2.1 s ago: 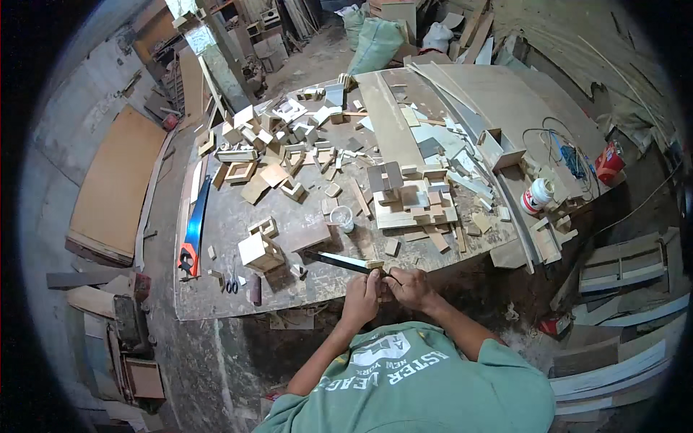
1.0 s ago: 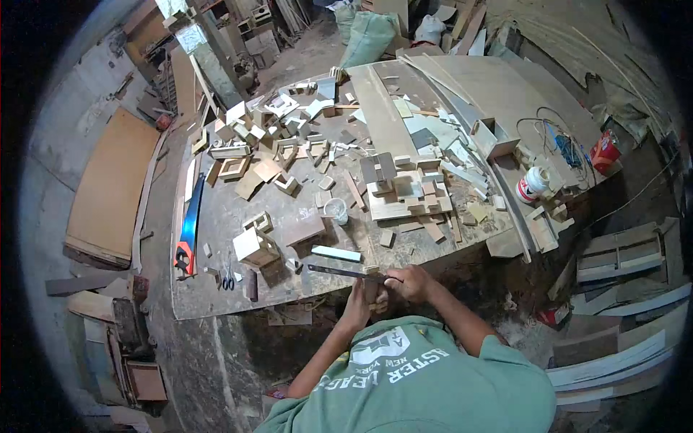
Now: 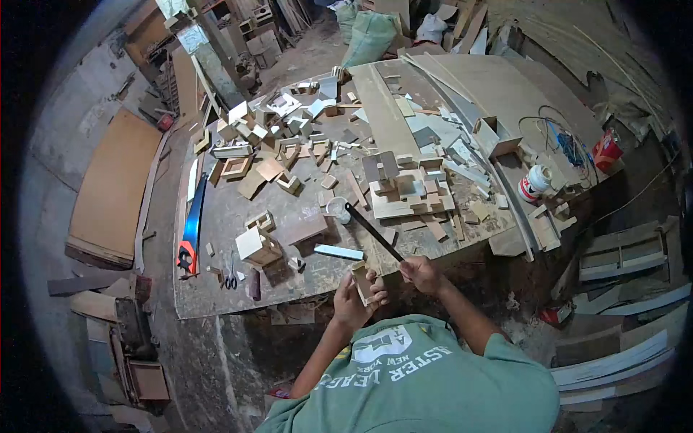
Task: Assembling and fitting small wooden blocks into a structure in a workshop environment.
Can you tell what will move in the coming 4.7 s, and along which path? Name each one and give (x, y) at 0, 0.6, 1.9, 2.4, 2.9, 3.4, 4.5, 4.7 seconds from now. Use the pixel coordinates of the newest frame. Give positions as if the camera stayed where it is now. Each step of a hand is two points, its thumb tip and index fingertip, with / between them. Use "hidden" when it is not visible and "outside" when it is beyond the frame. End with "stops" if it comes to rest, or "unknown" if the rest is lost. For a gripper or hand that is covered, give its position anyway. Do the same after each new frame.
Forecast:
long black hand file: (376, 234) (378, 230) (339, 270) (335, 268) (340, 268) (344, 269) (325, 262) (325, 262)
flat brown rectangular wood block: (362, 283) (360, 261) (320, 309) (322, 305) (313, 284) (308, 277) stops
small wooden block assembly: (296, 264) (296, 264) (296, 264) (296, 264) (296, 264) (296, 264) (292, 279) (303, 279)
left hand: (348, 270)/(368, 280) (346, 258)/(363, 253) (319, 314)/(321, 314) (320, 310)/(322, 307) (315, 287)/(307, 286) (302, 270)/(285, 264) (225, 290)/(224, 294) (235, 278)/(233, 284)
right hand: (399, 265)/(407, 278) (390, 274)/(390, 263) (373, 270)/(366, 263) (365, 272)/(360, 264) (382, 270)/(377, 261) (387, 279)/(384, 268) (285, 284)/(277, 276) (289, 284)/(285, 277)

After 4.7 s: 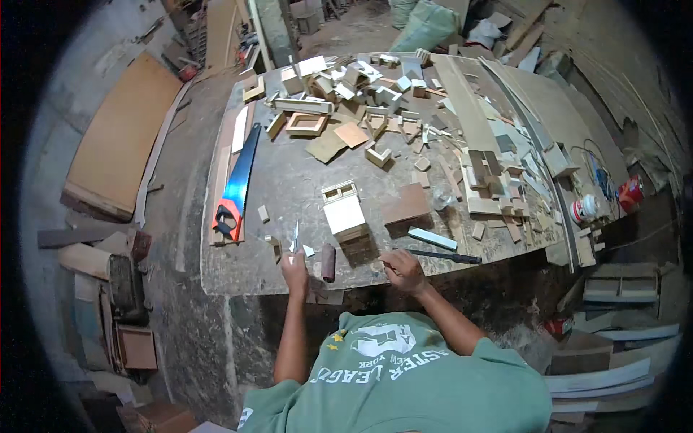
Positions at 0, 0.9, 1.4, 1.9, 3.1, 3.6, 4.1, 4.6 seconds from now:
small wooden block assembly: (388, 263) (403, 235) (422, 214) (414, 218) stops
left hand: (293, 255)/(288, 261) (416, 239)/(408, 227) (428, 217)/(430, 199) (430, 223)/(425, 203) (427, 219)/(426, 201) (427, 220)/(427, 203) (424, 219)/(429, 203) (430, 225)/(428, 206)
right hand: (382, 268)/(380, 260) (432, 207)/(436, 196) (433, 218)/(434, 212) (439, 212)/(437, 206) stops

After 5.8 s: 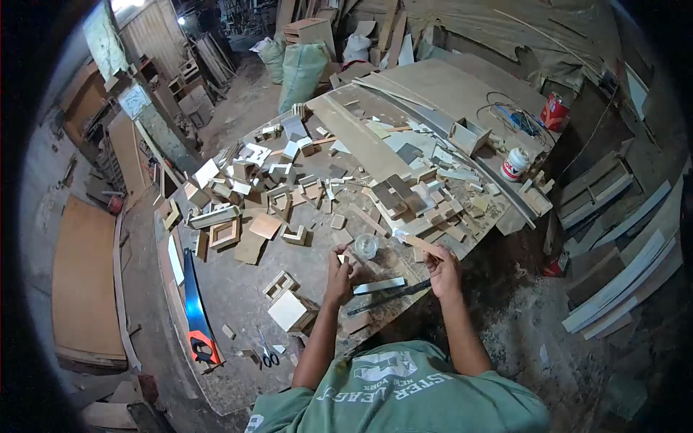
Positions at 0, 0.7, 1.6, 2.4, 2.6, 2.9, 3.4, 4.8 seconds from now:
small wooden block assembly: (345, 260) (350, 271) (351, 288) (360, 288) stops
flat wooden glue stick: (420, 244) (402, 268) (382, 284) (392, 280) (400, 274) (395, 277) (396, 282) (406, 279)
left hand: (353, 263)/(346, 248) (348, 278)/(350, 261) (353, 297)/(346, 276) (360, 298)/(352, 276) (360, 295)/(353, 275) stops
right hand: (441, 249)/(439, 247) (405, 287)/(406, 282) (402, 290)/(396, 283) (411, 284)/(405, 278) (419, 279)/(414, 272) (418, 285)/(407, 277) (421, 284)/(412, 278) (428, 290)/(417, 280)

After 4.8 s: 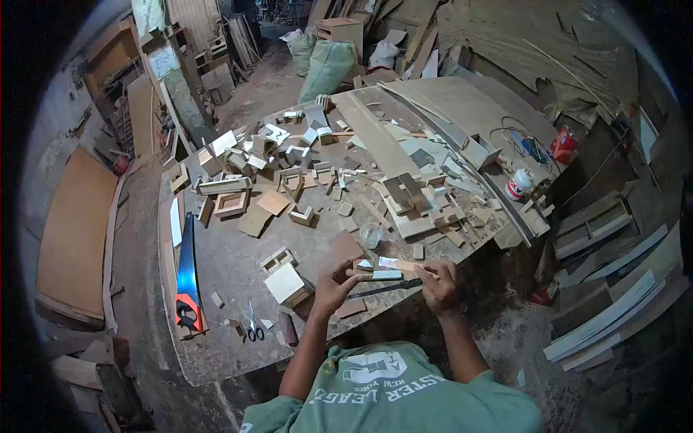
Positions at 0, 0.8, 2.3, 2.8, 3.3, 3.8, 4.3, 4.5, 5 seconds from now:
small wooden block assembly: (363, 267) (363, 269) (354, 263) (346, 265) (349, 268) (360, 274) (364, 273) (366, 273) (370, 272)
flat wooden glue stick: (406, 265) (404, 265) (398, 259) (382, 273) (376, 284) (400, 260) (404, 268) (411, 266) (409, 264)
left hand: (360, 277)/(359, 259) (361, 279)/(358, 259) (350, 278)/(346, 269) (349, 279)/(337, 268) (351, 282)/(342, 271) (358, 284)/(354, 267) (360, 282)/(358, 265) (362, 281)/(360, 264) (366, 281)/(364, 264)
right hand: (425, 279)/(417, 267) (426, 276)/(416, 265) (404, 263)/(410, 257) (390, 275)/(396, 270) (381, 286)/(387, 282) (425, 259)/(429, 255) (426, 274)/(434, 268) stops

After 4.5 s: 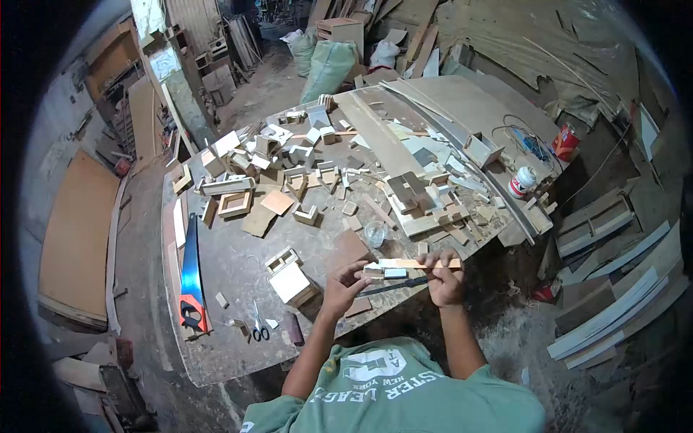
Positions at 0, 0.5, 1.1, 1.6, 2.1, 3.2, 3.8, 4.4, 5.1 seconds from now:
small wooden block assembly: (372, 271) (377, 270) (369, 271) (362, 267) (357, 266) (361, 264) (361, 262) (365, 264) (365, 266)
flat wooden glue stick: (418, 263) (416, 262) (410, 265) (413, 266) (414, 262) (403, 262) (398, 283) (407, 270) (399, 278)
left hand: (368, 279)/(366, 262) (372, 279)/(370, 262) (369, 281)/(365, 262) (361, 278)/(355, 261) (356, 277)/(347, 260) (361, 278)/(352, 258) (364, 276)/(356, 258) (370, 274)/(355, 267) (373, 275)/(357, 269)
right hand: (436, 271)/(444, 265) (433, 269)/(441, 264) (431, 273)/(438, 266) (429, 275)/(437, 268) (428, 270)/(436, 264) (414, 269)/(418, 263) (404, 288)/(405, 283) (411, 273)/(421, 269) (403, 280)/(410, 278)

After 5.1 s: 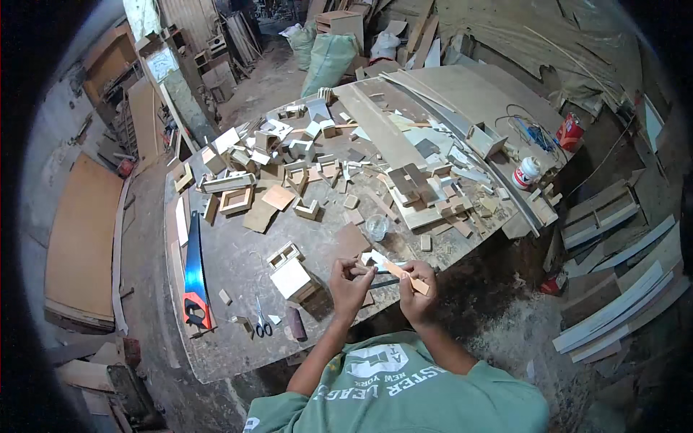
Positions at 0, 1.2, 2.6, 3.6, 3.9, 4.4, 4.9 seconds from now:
small wooden block assembly: (366, 261) (357, 253) (358, 266) (402, 323) (396, 347) (410, 348) (393, 331)
flat wooden glue stick: (400, 273) (389, 258) (389, 221) (391, 227) stops
left hand: (374, 270)/(358, 263) (365, 262)/(348, 255) (358, 273)/(352, 264) (394, 331)/(395, 322) (392, 356)/(390, 343) (352, 348)/(350, 337) (307, 315)/(305, 307)
right hand: (404, 275)/(411, 273) (395, 262)/(399, 258) (397, 222)/(410, 201) (406, 335)/(411, 322) (402, 354)/(400, 351) (412, 357)/(413, 353) (394, 334)/(395, 328)

